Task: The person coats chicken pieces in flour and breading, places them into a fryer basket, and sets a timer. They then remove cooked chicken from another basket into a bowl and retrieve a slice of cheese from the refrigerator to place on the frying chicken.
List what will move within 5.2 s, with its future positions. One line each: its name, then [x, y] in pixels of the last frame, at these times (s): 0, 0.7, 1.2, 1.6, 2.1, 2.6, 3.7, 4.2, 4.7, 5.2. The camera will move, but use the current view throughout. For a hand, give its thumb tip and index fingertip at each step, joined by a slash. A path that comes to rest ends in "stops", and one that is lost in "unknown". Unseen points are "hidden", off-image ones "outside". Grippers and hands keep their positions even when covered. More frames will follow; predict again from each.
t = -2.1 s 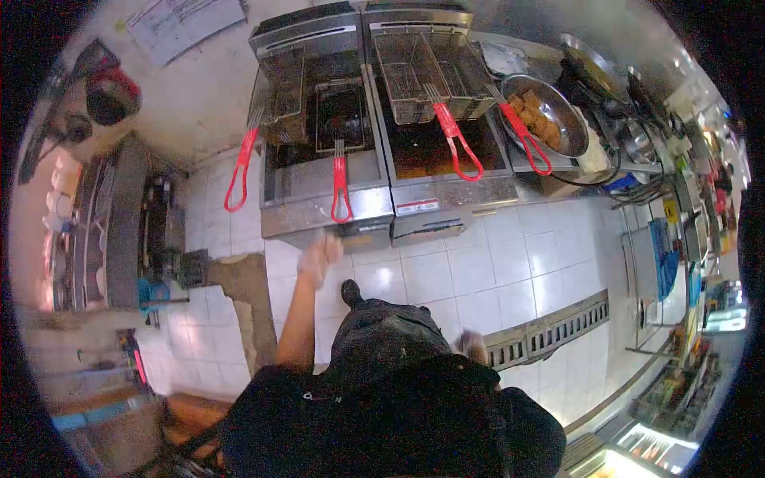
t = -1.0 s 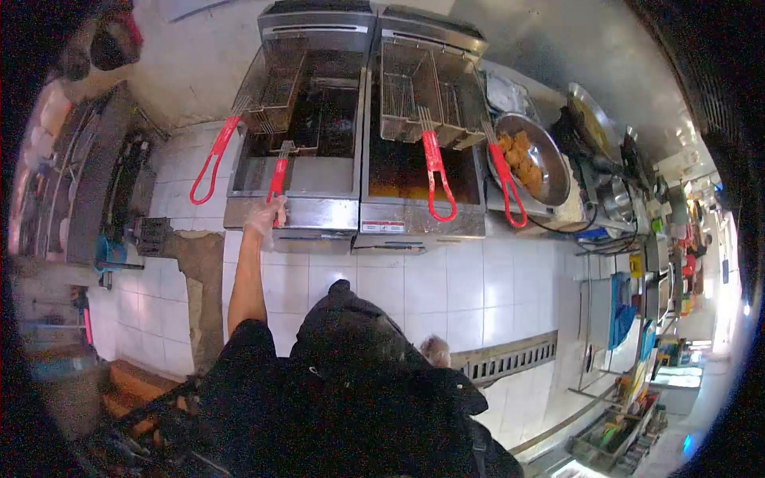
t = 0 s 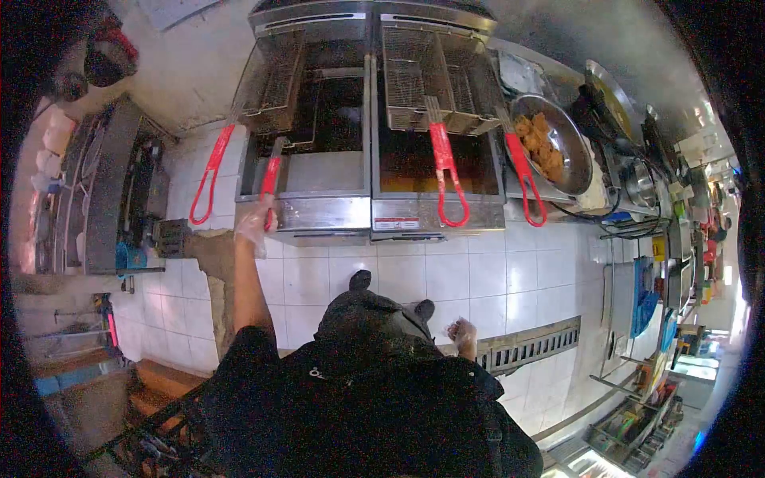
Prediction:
steel bowl of fried chicken: [550, 147] [550, 147] [560, 147] [565, 187] [591, 228] [641, 329] [651, 411] [665, 394] [669, 379] [669, 378]
left hand: [273, 197]/[275, 210] [481, 245]/[481, 259] [520, 170]/[518, 158] [518, 147]/[508, 142] [564, 163]/[558, 154] [653, 283]/[653, 271] [662, 391]/[660, 389] [672, 373]/[670, 372] [679, 367]/[677, 361] [666, 400]/[669, 394]
right hand: [465, 318]/[459, 324] [535, 280]/[536, 272] [566, 195]/[563, 195] [587, 227]/[582, 232] [599, 279]/[594, 276] [631, 366]/[631, 362] [632, 429]/[628, 430] [655, 412]/[652, 413] [657, 393]/[653, 394] [617, 428]/[614, 424]

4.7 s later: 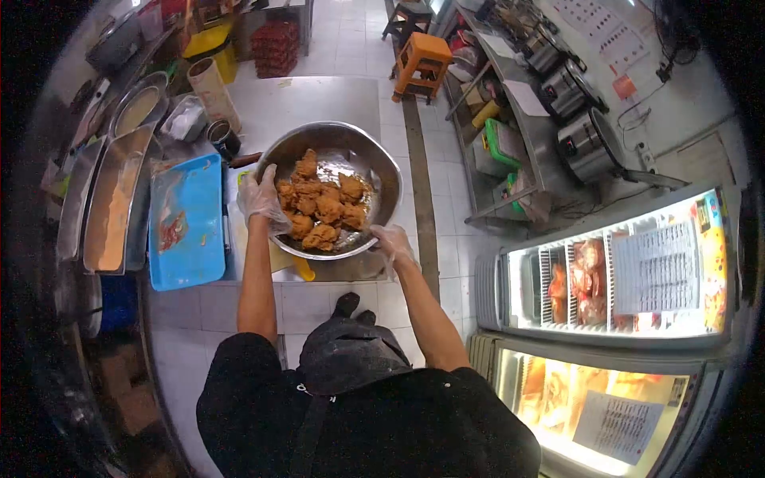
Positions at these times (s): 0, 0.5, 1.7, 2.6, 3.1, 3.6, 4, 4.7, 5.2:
steel refrigerator door with paper chart: outside outside outside outside outside outside outside outside [575, 346]
left hand: [278, 169]/[266, 173] [393, 229]/[373, 209] [416, 300]/[407, 293] outside outside outside outside outside [432, 462]/[437, 451]
right hand: [375, 230]/[378, 236] [439, 337]/[428, 338] [435, 365]/[427, 365] outside outside outside outside outside outside

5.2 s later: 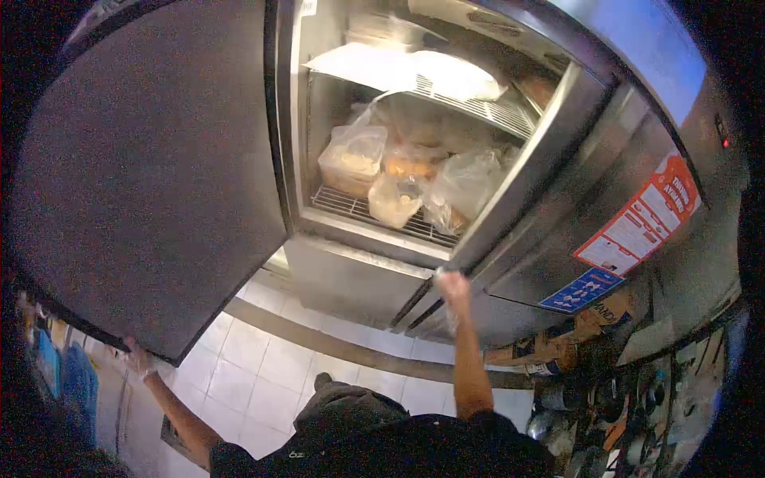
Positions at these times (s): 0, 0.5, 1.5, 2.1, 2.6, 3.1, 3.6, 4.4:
steel refrigerator door with paper chart: [149, 179] hidden hidden hidden hidden hidden hidden [181, 126]
right hand: [447, 278]/[447, 279] [417, 24]/[409, 25] [408, 15]/[417, 10] [393, 8]/[404, 6] [392, 12]/[405, 9] [377, 15]/[383, 7] [387, 7]/outside [380, 146]/[375, 114]

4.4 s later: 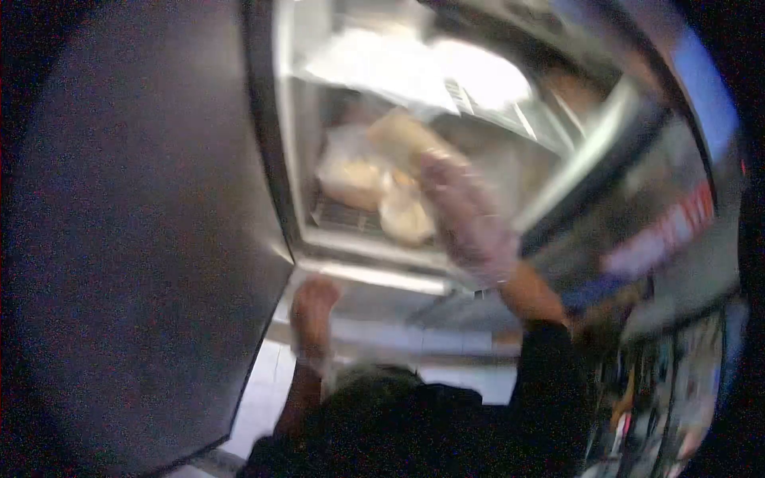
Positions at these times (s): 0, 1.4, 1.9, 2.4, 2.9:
slice of cheese: [404, 139] outside hidden hidden hidden
left hand: [316, 300]/[322, 287] outside unknown
right hand: [431, 211]/[424, 167] outside unknown

